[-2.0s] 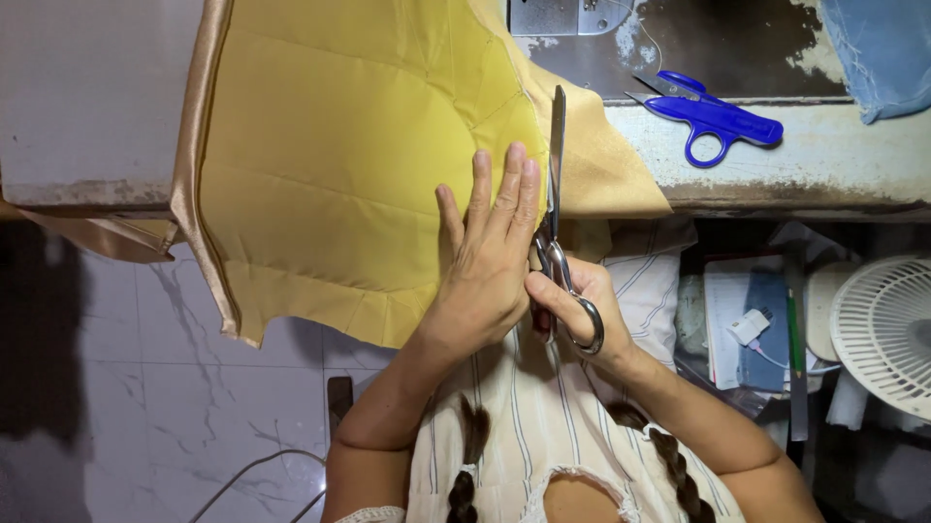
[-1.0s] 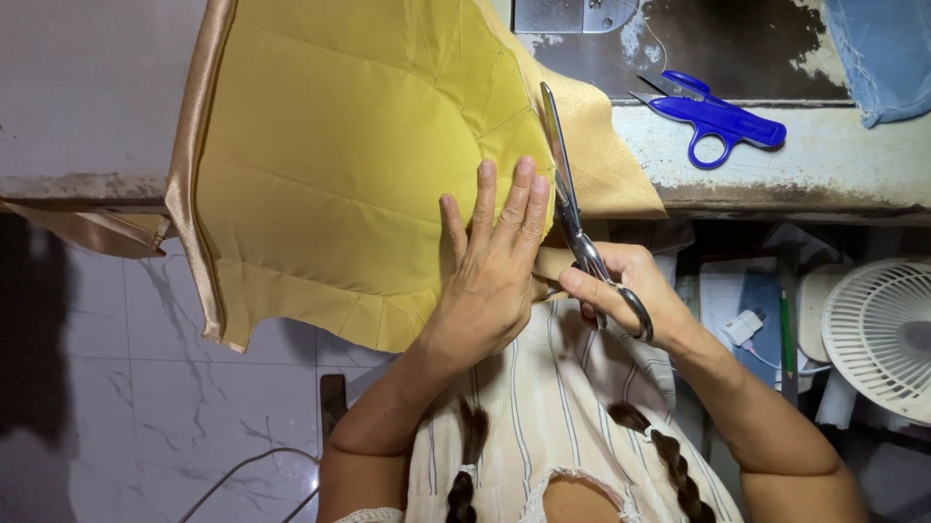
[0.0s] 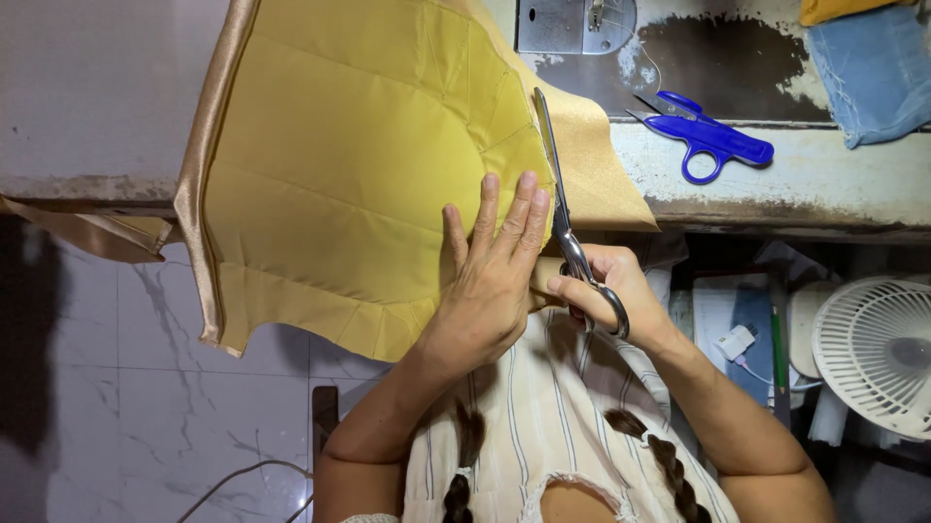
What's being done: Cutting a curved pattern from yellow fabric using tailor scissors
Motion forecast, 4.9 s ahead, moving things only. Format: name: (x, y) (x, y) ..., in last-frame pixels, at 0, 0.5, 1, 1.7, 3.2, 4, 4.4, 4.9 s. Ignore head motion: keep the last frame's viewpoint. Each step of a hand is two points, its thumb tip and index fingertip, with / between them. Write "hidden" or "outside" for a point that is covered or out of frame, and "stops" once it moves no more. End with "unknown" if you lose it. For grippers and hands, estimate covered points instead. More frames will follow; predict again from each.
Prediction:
steel tailor scissors: (564, 228) (571, 234) (569, 225) (561, 231) (575, 232) (557, 228) (562, 232) (580, 270)
yellow fabric panel with satin trim: (364, 167) (360, 169) (358, 175) (366, 173) (368, 184) (366, 182) (370, 181) (410, 180)
left hand: (515, 276)/(546, 195) (534, 261)/(538, 154) (530, 267)/(541, 167) (529, 282)/(546, 186) (518, 282)/(543, 200) (519, 285)/(542, 204) (513, 286)/(548, 214) (480, 250)/(436, 174)
right hand: (552, 277)/(567, 293) (562, 287)/(578, 301) (558, 278)/(578, 290) (542, 280)/(555, 294) (572, 288)/(593, 300) (548, 280)/(564, 293) (553, 286)/(571, 305) (559, 322)/(577, 347)

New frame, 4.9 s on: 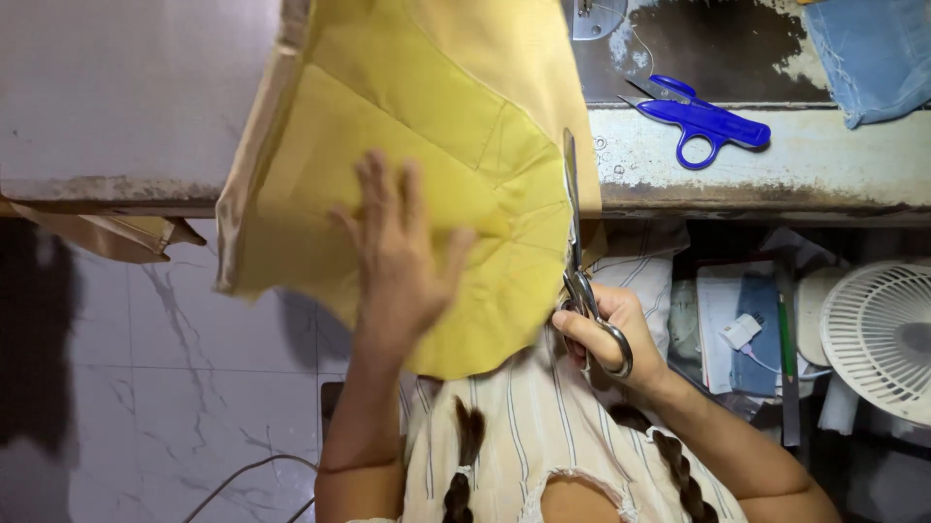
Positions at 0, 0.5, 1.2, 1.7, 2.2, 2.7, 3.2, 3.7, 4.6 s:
steel tailor scissors: (575, 261) (548, 263) (542, 248) (560, 260) (563, 251) (564, 253) (562, 241) (554, 259) (546, 243)
yellow fabric panel with satin trim: (400, 174) (326, 171) (334, 162) (336, 165) (333, 173) (336, 169) (336, 170) (324, 169) (323, 174)
rounded tan fabric offcut: (538, 73) (547, 91) (556, 86) (556, 90) (559, 92) (560, 90) (567, 88) (565, 105) (559, 109)
left hand: (472, 243)/(426, 167) (444, 144)/(421, 65) (508, 252)/(531, 160) (507, 259)/(536, 177) (503, 276)/(542, 195) (502, 279)/(542, 197) (500, 291)/(545, 210) (477, 281)/(515, 216) (478, 287)/(516, 200)
right hand: (554, 314)/(572, 339) (532, 318)/(558, 343) (522, 292)/(535, 323) (538, 312)/(556, 336) (550, 307)/(565, 325) (549, 307)/(568, 329) (545, 293)/(562, 312) (545, 313)/(565, 333) (537, 293)/(560, 316)

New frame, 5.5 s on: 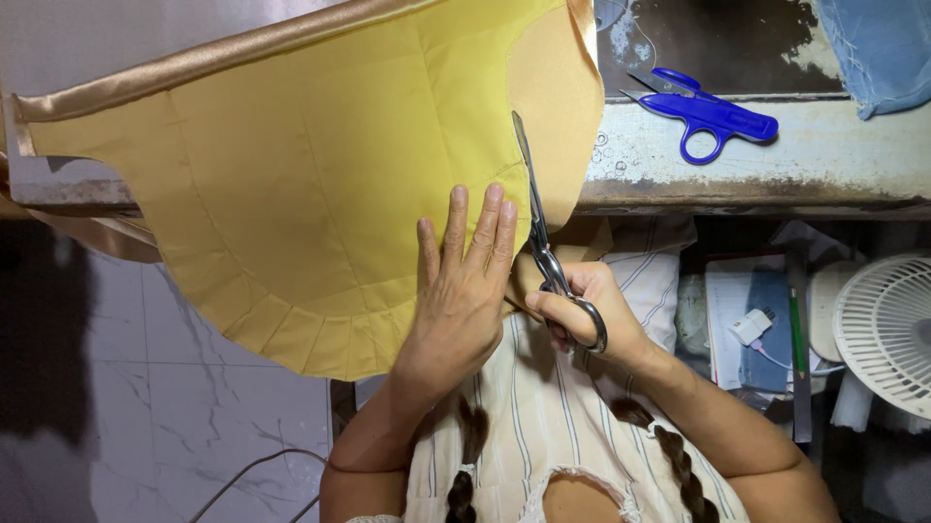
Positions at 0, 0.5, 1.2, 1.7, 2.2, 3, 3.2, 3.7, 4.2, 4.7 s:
steel tailor scissors: (540, 240) (539, 235) (532, 228) (531, 229) (530, 220) (520, 214) (516, 208) (492, 249) (674, 260) (661, 213)
yellow fabric panel with satin trim: (320, 174) (329, 186) (335, 197) (347, 197) (345, 196) (351, 195) (329, 168) (329, 95) (389, 144) (389, 144)
rounded tan fabric offcut: (559, 109) (564, 116) (572, 128) (564, 126) (565, 127) (566, 131) (572, 138) (456, 208) (456, 208) (439, 212)
left hand: (482, 291)/(513, 207) (481, 309)/(517, 220) (489, 271)/(520, 184) (485, 266)/(523, 183) (481, 268)/(522, 190) (482, 266)/(519, 192) (443, 240)/(500, 196) (324, 188)/(377, 144) (545, 286)/(547, 271) (551, 234)/(549, 220)
right hand: (527, 293)/(549, 318) (516, 281)/(535, 306) (504, 275)/(523, 297) (506, 279)/(523, 299) (505, 272)/(522, 291) (489, 261)/(500, 281) (484, 263)/(498, 285) (478, 312)/(497, 338) (671, 319)/(713, 312) (688, 246)/(756, 228)

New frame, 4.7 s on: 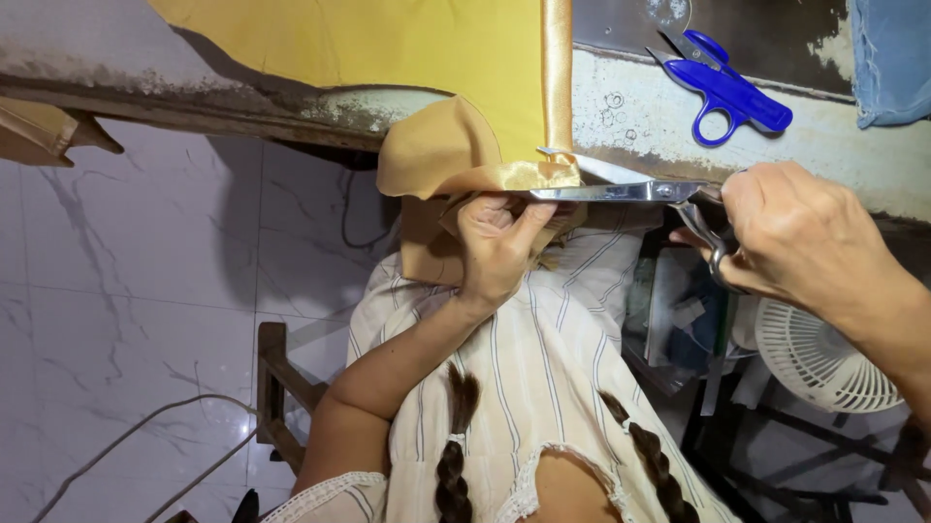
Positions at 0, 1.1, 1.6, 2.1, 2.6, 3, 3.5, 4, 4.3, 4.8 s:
steel tailor scissors: (666, 192) (649, 180) (652, 186) (653, 187) (637, 189) (644, 186) (647, 186) (641, 188) (644, 183) (620, 317)
rounded tan fabric offcut: (439, 151) (429, 154) (428, 159) (425, 159) (428, 164) (430, 161) (433, 160) (438, 159) (443, 151) (475, 143)
left hand: (556, 198)/(556, 181) (553, 202)/(555, 192) (554, 203)/(561, 201) (543, 202)/(536, 212) (535, 207)/(535, 204) (537, 205)/(540, 204) (540, 206)/(543, 197) (545, 208)/(546, 208) (552, 195)/(554, 190) (494, 223)/(503, 218)
right hand: (687, 230)/(758, 221) (717, 171)/(745, 194) (750, 173)/(754, 207) (699, 192)/(756, 206) (717, 173)/(733, 203) (703, 182)/(747, 201) (732, 167)/(748, 199) (701, 178)/(741, 204) (717, 187)/(746, 206) (641, 364)/(682, 342)

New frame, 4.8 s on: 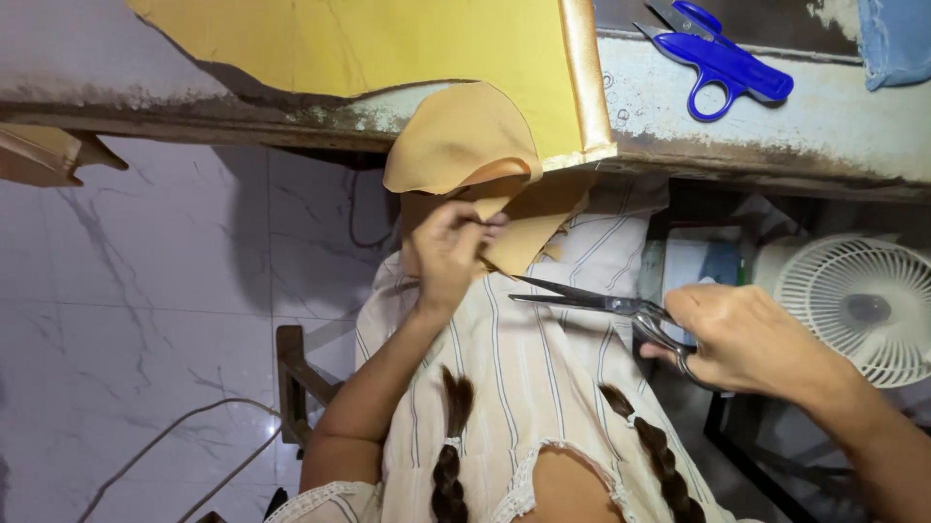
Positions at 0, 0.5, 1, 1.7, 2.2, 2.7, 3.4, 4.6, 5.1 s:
steel tailor scissors: (623, 307) (589, 292) (555, 262) (551, 261) (552, 263) (557, 255) (576, 241) (582, 202) (581, 197)
yellow fabric panel with satin trim: (386, 44) (386, 44) (386, 44) (386, 44) (386, 44) (366, 51) (363, 64) (359, 74) (348, 75)
rounded tan fabric offcut: (460, 139) (469, 134) (468, 122) (472, 125) (466, 134) (451, 147) (430, 175) (402, 192) (413, 206)
left hand: (486, 219)/(495, 213) (502, 178)/(526, 168) (501, 185)/(529, 176) (499, 188)/(525, 180) (489, 196)/(517, 189) (479, 208)/(508, 199) (476, 216)/(500, 219) (458, 231)/(488, 232) (465, 245)/(496, 245)
right hand: (646, 353)/(687, 328) (574, 342)/(590, 363) (537, 302)/(553, 324) (533, 305)/(548, 332) (540, 308)/(558, 335) (551, 307)/(573, 334) (581, 295)/(616, 314) (609, 250)/(658, 242) (608, 248)/(665, 223)

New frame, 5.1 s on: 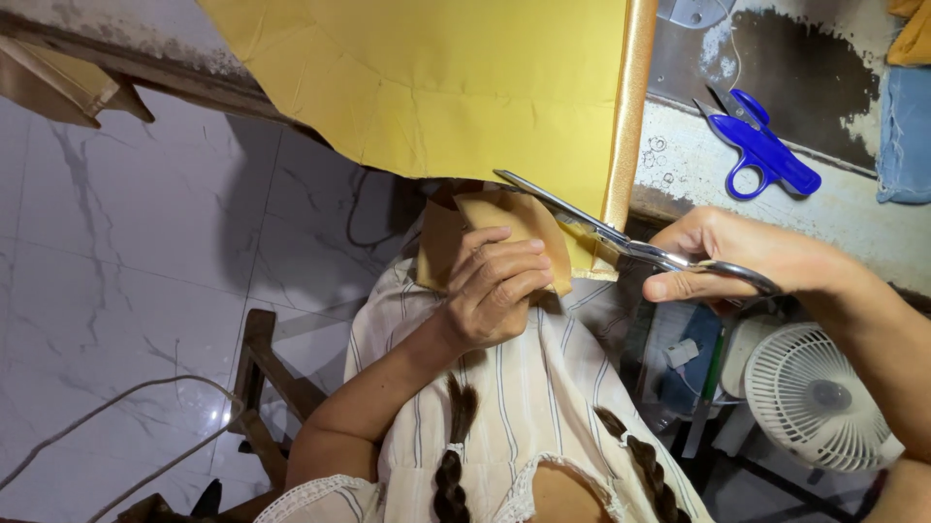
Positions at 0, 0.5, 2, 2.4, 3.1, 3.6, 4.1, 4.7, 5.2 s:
steel tailor scissors: (626, 244) (617, 248) (612, 334) (609, 336) (555, 292) (546, 272) (685, 285) (624, 301) (579, 304)
yellow fabric panel with satin trim: (436, 87) (429, 82) (438, 72) (425, 56) (406, 43) (401, 44) (401, 40) (400, 52) (396, 53)
rounded tan fabric offcut: (516, 225) (539, 255) (620, 344) stops
left hand: (518, 267)/(550, 273) (524, 284)/(555, 287) (558, 228)/(571, 216) (572, 196)/(571, 189) (531, 185)/(517, 187) (530, 187)/(519, 191) (609, 333)/(589, 317) (560, 176)/(558, 172) (562, 177)/(564, 183)
right hand: (645, 296)/(699, 283) (634, 296)/(689, 288) (610, 388)/(621, 400) (604, 387)/(612, 401) (587, 346)/(582, 370) (581, 325)/(576, 350) (663, 359)/(664, 369) (619, 361)/(626, 381) (597, 351)/(601, 383)

